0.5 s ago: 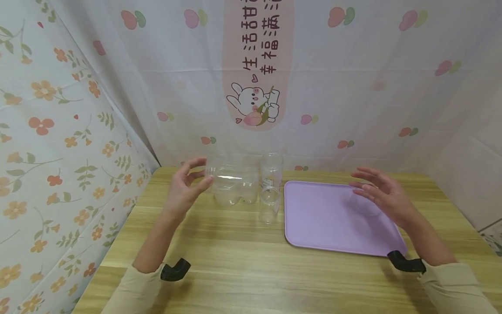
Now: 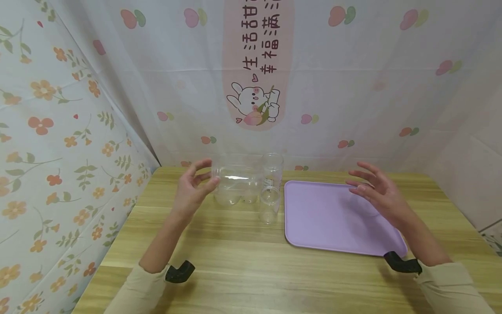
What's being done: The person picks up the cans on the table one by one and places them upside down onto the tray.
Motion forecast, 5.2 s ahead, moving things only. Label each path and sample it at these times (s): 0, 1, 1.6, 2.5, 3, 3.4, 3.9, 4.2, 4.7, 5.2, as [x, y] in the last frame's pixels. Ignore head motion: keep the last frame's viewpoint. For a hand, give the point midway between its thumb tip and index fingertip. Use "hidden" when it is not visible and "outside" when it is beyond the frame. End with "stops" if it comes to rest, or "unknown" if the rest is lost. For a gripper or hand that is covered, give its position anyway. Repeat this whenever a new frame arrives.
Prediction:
wide clear plastic can: [237, 174] [243, 174] [246, 173] [252, 173] [255, 172] [260, 172] [263, 173] [266, 174] [269, 176] [273, 176]
left hand: [217, 171] [222, 171] [226, 171] [231, 169] [234, 169] [239, 169] [242, 169] [245, 171] [247, 172] [251, 172]
right hand: [363, 176] [354, 179] [349, 178] [336, 176] [330, 177] [326, 177] [324, 177] [324, 177] stops

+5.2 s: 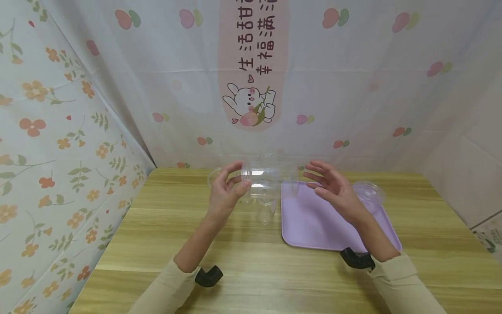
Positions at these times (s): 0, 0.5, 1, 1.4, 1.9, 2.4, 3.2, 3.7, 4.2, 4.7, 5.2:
wide clear plastic can: [270, 176] [275, 176] [277, 176] [282, 177] [286, 179] [287, 179] [291, 181] [299, 182] [309, 183] [316, 185] [325, 187]
left hand: [248, 172] [252, 173] [255, 174] [259, 175] [263, 178] [264, 178] [270, 187] [273, 193] stops
right hand: [316, 176] [314, 176] [312, 176] [307, 177] [301, 180] [301, 182] [306, 183] [314, 183] [326, 184] [332, 184] [343, 186]

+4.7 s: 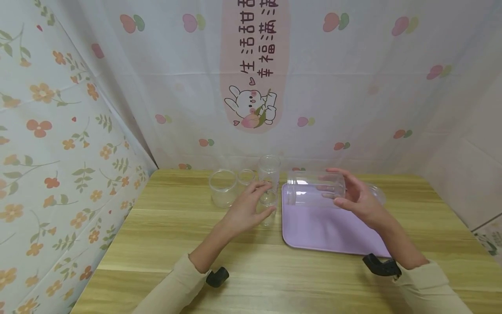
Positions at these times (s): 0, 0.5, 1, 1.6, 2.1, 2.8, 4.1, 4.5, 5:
wide clear plastic can: [316, 186] [325, 188] [331, 190] [342, 193] [348, 196] [353, 203] [376, 220] stops
right hand: [333, 185] [343, 186] [351, 188] [362, 188] [369, 189] [375, 195] [379, 211] stops

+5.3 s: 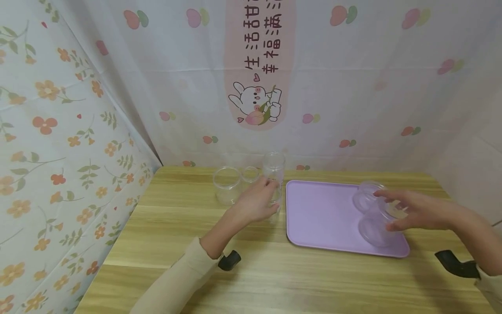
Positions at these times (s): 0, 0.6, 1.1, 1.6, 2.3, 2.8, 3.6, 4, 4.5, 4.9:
slim clear plastic can: [271, 206] [270, 207] [266, 208] [252, 210] [238, 197] [238, 191] [238, 188] [240, 186] [243, 185] [246, 186]
left hand: [282, 195] [281, 198] [271, 200] [251, 199] [229, 190] [225, 189] [223, 184] [225, 182] [227, 181] [229, 181]
right hand: [385, 211] [384, 211] [384, 211] [384, 211] [391, 204] [384, 186] [380, 178] [375, 176] [367, 176] [362, 176]

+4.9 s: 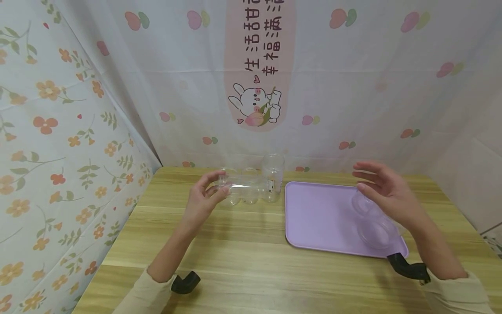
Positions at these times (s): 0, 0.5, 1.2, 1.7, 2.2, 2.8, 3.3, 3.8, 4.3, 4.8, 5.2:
slim clear plastic can: [245, 187] [246, 187] [248, 186] [249, 185] [251, 184] [254, 185] [256, 185] [257, 185] stops
left hand: [228, 182] [230, 182] [232, 182] [234, 181] [236, 181] [239, 181] [240, 181] [243, 181] stops

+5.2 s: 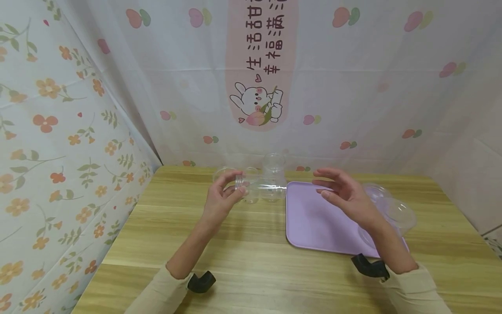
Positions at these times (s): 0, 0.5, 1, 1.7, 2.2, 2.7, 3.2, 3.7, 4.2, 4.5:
slim clear plastic can: [261, 185] [262, 185] [264, 186] [268, 186] [271, 186] [272, 186] [274, 186] [277, 187] [276, 190] [276, 192]
left hand: [246, 182] [247, 182] [249, 183] [253, 183] [256, 183] [256, 182] [260, 183] [261, 183] [260, 185] [260, 188]
right hand: [323, 183] [319, 183] [315, 184] [311, 184] [309, 185] [305, 188] [302, 188] [299, 191] stops

